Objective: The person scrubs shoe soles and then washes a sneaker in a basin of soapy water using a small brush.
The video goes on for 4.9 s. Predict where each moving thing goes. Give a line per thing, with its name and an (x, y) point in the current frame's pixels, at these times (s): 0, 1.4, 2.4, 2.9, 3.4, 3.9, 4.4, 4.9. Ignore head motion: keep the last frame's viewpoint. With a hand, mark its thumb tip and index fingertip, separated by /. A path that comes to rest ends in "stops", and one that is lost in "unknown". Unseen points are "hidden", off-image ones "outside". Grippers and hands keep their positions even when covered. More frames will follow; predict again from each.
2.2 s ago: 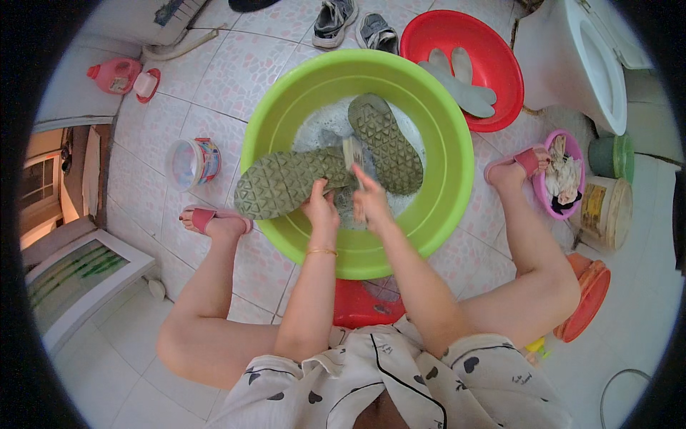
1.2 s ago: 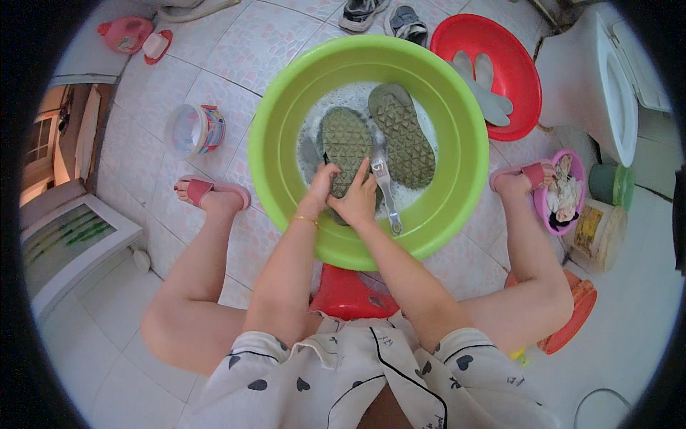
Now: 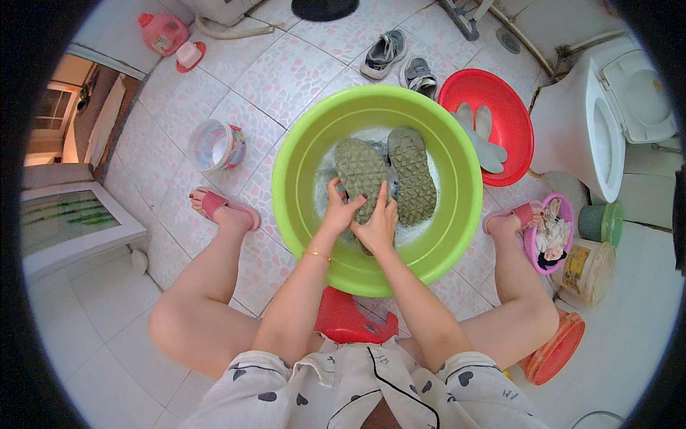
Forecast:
white and green sneaker: (362, 182) (345, 189) (432, 115) (431, 107) (430, 84) (426, 83) (439, 74) (457, 67)
left hand: (366, 195)/(341, 177) (355, 190)/(333, 188) (379, 117)/(403, 133) (380, 87)/(404, 101) (439, 58)/(430, 60) (432, 33)/(408, 65) (417, 44)/(410, 57) (443, 96)/(429, 113)
right hand: (352, 218)/(389, 181) (348, 212)/(370, 181) (434, 162)/(489, 77) (442, 160)/(482, 63) (434, 105)/(463, 50) (428, 95)/(423, 61) (447, 89)/(457, 46) (472, 73)/(473, 52)

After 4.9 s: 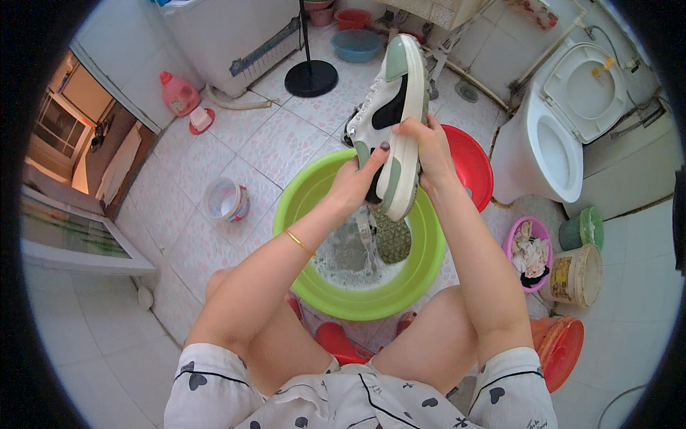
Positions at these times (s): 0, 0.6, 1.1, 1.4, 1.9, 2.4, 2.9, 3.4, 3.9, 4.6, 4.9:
white and green sneaker: (394, 123) (404, 130) (392, 138) (378, 134) (370, 128) (386, 156) (380, 158) (381, 160) (377, 182) (421, 187) (420, 187)
left hand: (384, 144)/(384, 161) (395, 150)/(375, 177) (367, 136)/(390, 149) (354, 125)/(371, 131) (358, 130)/(380, 124) (372, 162)/(390, 164) (374, 165)/(390, 168) (362, 161)/(379, 168) (363, 185)/(352, 187) (378, 238)/(367, 229) (387, 253)/(377, 219)
right hand: (400, 125)/(407, 110) (406, 128)/(401, 129) (390, 122)/(425, 112) (388, 116)/(418, 111) (427, 108)/(373, 107) (398, 114)/(365, 120) (387, 124)/(361, 131) (380, 134)/(358, 142) (400, 167)/(367, 178) (434, 201)/(403, 178) (437, 197)/(391, 172)

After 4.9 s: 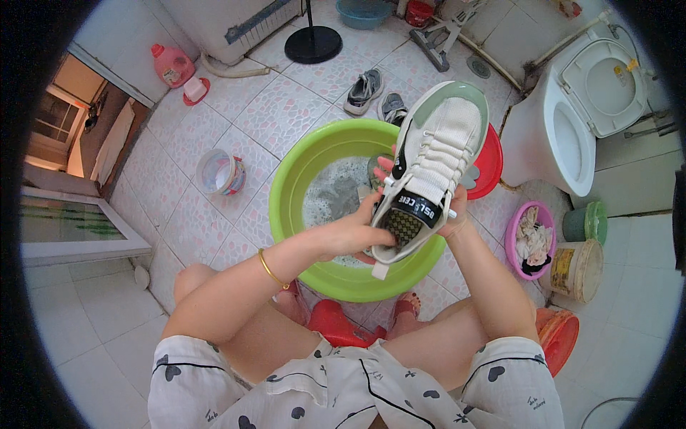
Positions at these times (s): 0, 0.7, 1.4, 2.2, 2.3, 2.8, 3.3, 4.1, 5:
white and green sneaker: (431, 166) (395, 138) (346, 116) (306, 126) (312, 129) (308, 130) (303, 131) (308, 131) (308, 131)
white and green sneaker: (376, 172) (376, 172) (376, 172) (376, 172) (376, 172) (376, 172) (376, 172) (376, 172) (392, 215)
left hand: (391, 237)/(382, 197) (379, 205)/(339, 162) (311, 148)/(309, 125) (282, 144)/(287, 146) (289, 146)/(292, 150) (285, 150)/(277, 143) (322, 198)/(317, 168) (373, 222)/(392, 205) (360, 218)/(358, 198)
right hand: (450, 180)/(399, 147) (425, 163)/(395, 158) (334, 152)/(334, 142) (293, 143)/(310, 140) (292, 149)/(316, 140) (296, 152)/(321, 137) (315, 134)/(324, 122) (367, 238)/(376, 218) (416, 269)/(407, 253)

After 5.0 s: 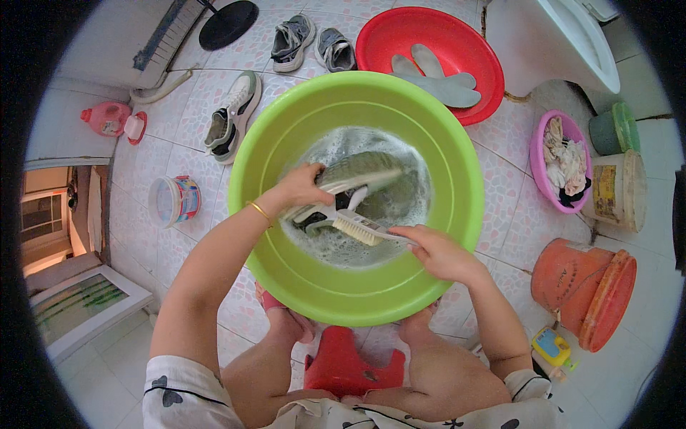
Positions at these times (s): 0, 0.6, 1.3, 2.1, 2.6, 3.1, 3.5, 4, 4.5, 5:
white and green sneaker: (345, 188) (321, 187) (311, 183) (336, 197) (349, 188) (344, 181) (341, 178) (341, 191) (346, 197) (334, 189)
small scrub brush: (370, 231) (362, 156) (359, 162) (358, 175) (355, 191) (337, 200) (334, 197) (362, 143) (375, 141) (392, 158)
left hand: (327, 196)/(323, 170) (314, 195)/(318, 194) (329, 205)/(319, 201) (309, 186)/(337, 173) (324, 180)/(350, 170) (311, 179)/(343, 169) (309, 180)/(340, 170) (320, 178)/(354, 169) (315, 187)/(347, 179) (347, 195)/(335, 184)
right hand: (415, 245)/(398, 226) (372, 175)/(373, 185) (363, 185)/(372, 180) (376, 208)/(373, 182) (369, 220)/(357, 189) (363, 237)/(344, 208) (362, 229)/(346, 199) (380, 181)/(368, 148) (388, 172)/(382, 146) (403, 193)/(401, 160)

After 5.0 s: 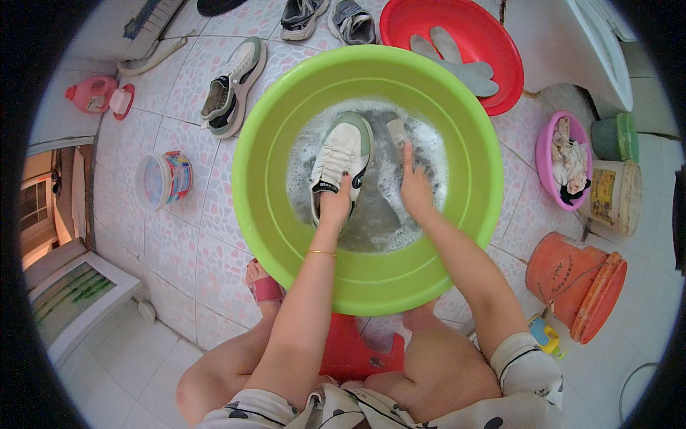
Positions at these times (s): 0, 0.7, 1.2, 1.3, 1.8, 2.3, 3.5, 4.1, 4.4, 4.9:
white and green sneaker: (342, 168) (329, 177) (337, 174) (337, 177) (341, 179) (335, 183) (340, 175) (347, 176) (348, 175) (344, 181)
small scrub brush: (401, 139) (339, 171) (340, 193) (340, 180) (343, 166) (364, 168) (355, 180) (358, 153) (354, 175) (355, 145)
left hand: (354, 175)/(340, 163) (309, 161)/(330, 158) (313, 159)/(333, 156) (319, 163)/(341, 160) (319, 161)/(339, 156) (319, 160)/(331, 157) (330, 154)/(346, 148) (338, 151)/(352, 148) (335, 153)/(355, 147) (334, 159)/(352, 149)
right hand: (410, 176)/(411, 142) (369, 210)/(354, 175) (369, 235)/(350, 198) (371, 223)/(352, 187) (372, 209)/(357, 175) (382, 204)/(379, 170) (374, 216)/(366, 184) (377, 188)/(367, 161) (379, 209)/(367, 178) (374, 186)/(366, 150)

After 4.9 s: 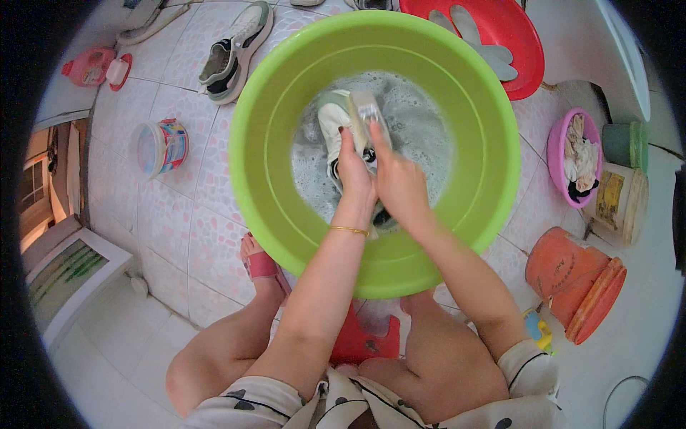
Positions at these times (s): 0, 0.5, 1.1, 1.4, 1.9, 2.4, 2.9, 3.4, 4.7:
white and green sneaker: (352, 153) (369, 168) (349, 167) (375, 181) (360, 175) (348, 162) (349, 161) (346, 153) (334, 147)
small scrub brush: (368, 116) (381, 101) (359, 131) (382, 105) (369, 117) (364, 141) (360, 142) (352, 157) (413, 103)
left hand: (343, 130)/(362, 120) (358, 132)/(371, 124) (345, 139)/(362, 130) (364, 143)/(378, 135) (346, 140)/(364, 132) (339, 138)/(359, 130) (339, 137)/(357, 131) (332, 137)/(348, 129) (325, 132)/(335, 128)
right hand: (384, 161)/(379, 122) (388, 143)/(388, 108) (381, 174)/(379, 136) (392, 143)/(393, 110) (381, 163)/(380, 125) (382, 185)/(379, 147) (377, 190)/(374, 151) (368, 208)/(361, 168) (430, 138)/(423, 103)

